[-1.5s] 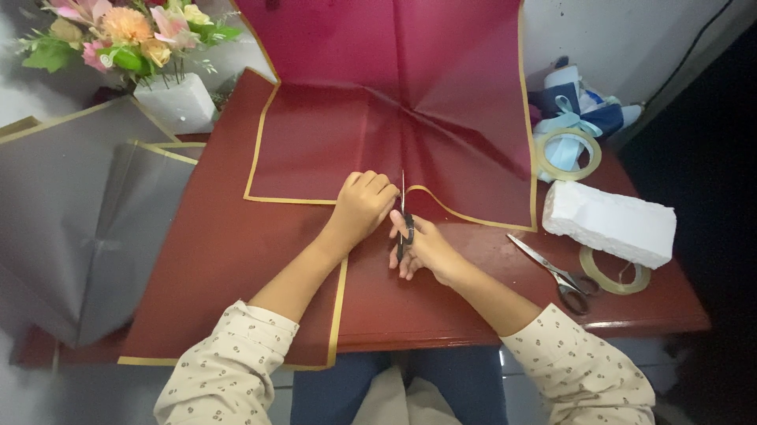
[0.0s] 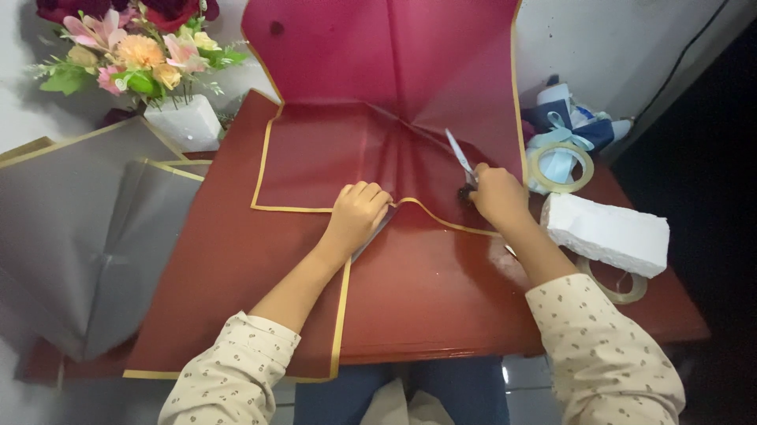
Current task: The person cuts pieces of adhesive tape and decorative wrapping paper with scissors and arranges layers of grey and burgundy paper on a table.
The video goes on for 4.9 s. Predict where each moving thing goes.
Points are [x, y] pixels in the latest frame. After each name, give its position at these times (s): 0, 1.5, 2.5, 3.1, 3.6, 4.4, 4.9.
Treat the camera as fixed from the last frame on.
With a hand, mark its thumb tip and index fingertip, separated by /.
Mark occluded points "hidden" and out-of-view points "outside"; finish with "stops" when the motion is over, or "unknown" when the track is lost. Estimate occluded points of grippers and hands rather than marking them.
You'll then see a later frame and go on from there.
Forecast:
black-handled scissors: [466, 169] [558, 145] stops
steel scissors with dark handles: [510, 250] [510, 250] [462, 203] [460, 158] [461, 145] [444, 151] [425, 197]
right hand: [472, 198]/[481, 178] [534, 215]/[539, 216] [450, 180]/[451, 173] [456, 144]/[471, 136] [451, 164]/[452, 149] [448, 159]/[438, 158] [420, 218]/[415, 219]

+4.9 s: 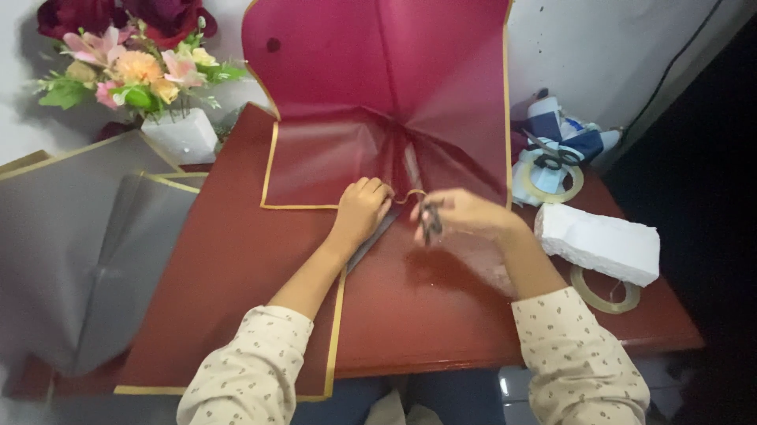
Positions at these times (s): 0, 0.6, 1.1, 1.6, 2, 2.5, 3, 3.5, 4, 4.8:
steel scissors with dark handles: [421, 197] [398, 219] [395, 218] stops
right hand: [417, 217]/[412, 218] [390, 222]/[390, 240] [382, 225]/[384, 234] [386, 226]/[387, 236] [384, 226]/[388, 234] [383, 227]/[386, 236] [387, 218]/[387, 231] stops

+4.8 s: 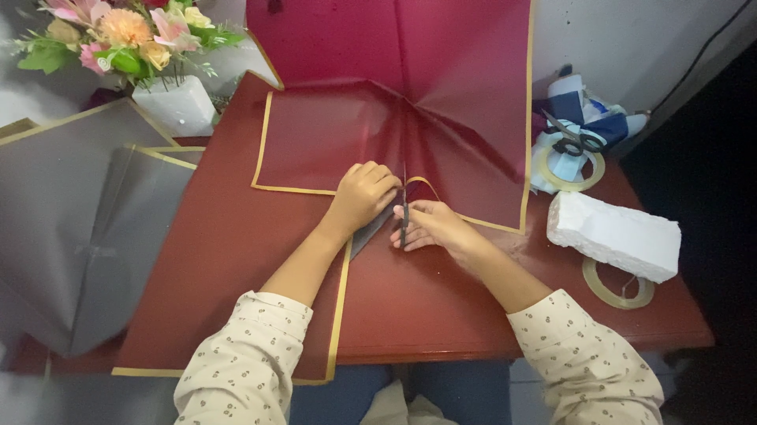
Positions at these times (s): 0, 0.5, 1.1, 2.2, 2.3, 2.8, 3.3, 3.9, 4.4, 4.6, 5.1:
right hand: [392, 209]/[393, 218] [395, 205]/[394, 217] [393, 207]/[395, 218] [394, 205]/[396, 215] [394, 205]/[395, 215] [395, 204]/[396, 214] [395, 205]/[397, 213] [407, 199]/[401, 214] [401, 210]/[397, 222] stops

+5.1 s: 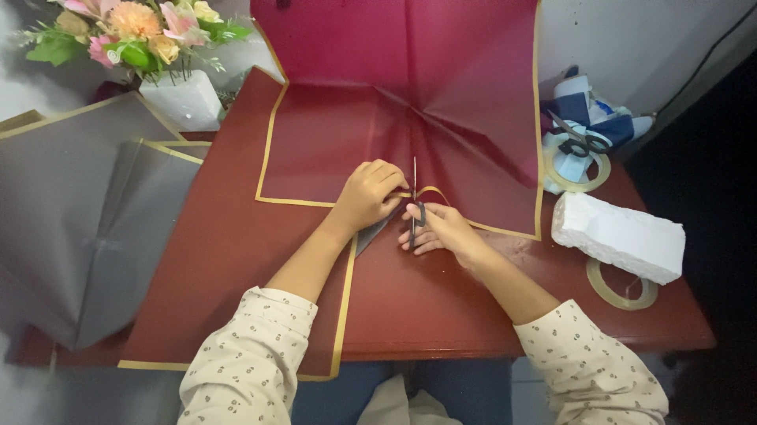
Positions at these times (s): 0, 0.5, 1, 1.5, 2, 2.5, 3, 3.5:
steel scissors with dark handles: [415, 202] [414, 203] [415, 201] [414, 202] [411, 212] [412, 211] [411, 213] [408, 217]
right hand: [406, 204]/[402, 216] [405, 207]/[403, 219] [407, 204]/[403, 218] [405, 205]/[402, 218] [400, 216]/[398, 228] [400, 217]/[399, 226] [402, 216]/[400, 229] [393, 239]/[397, 235]

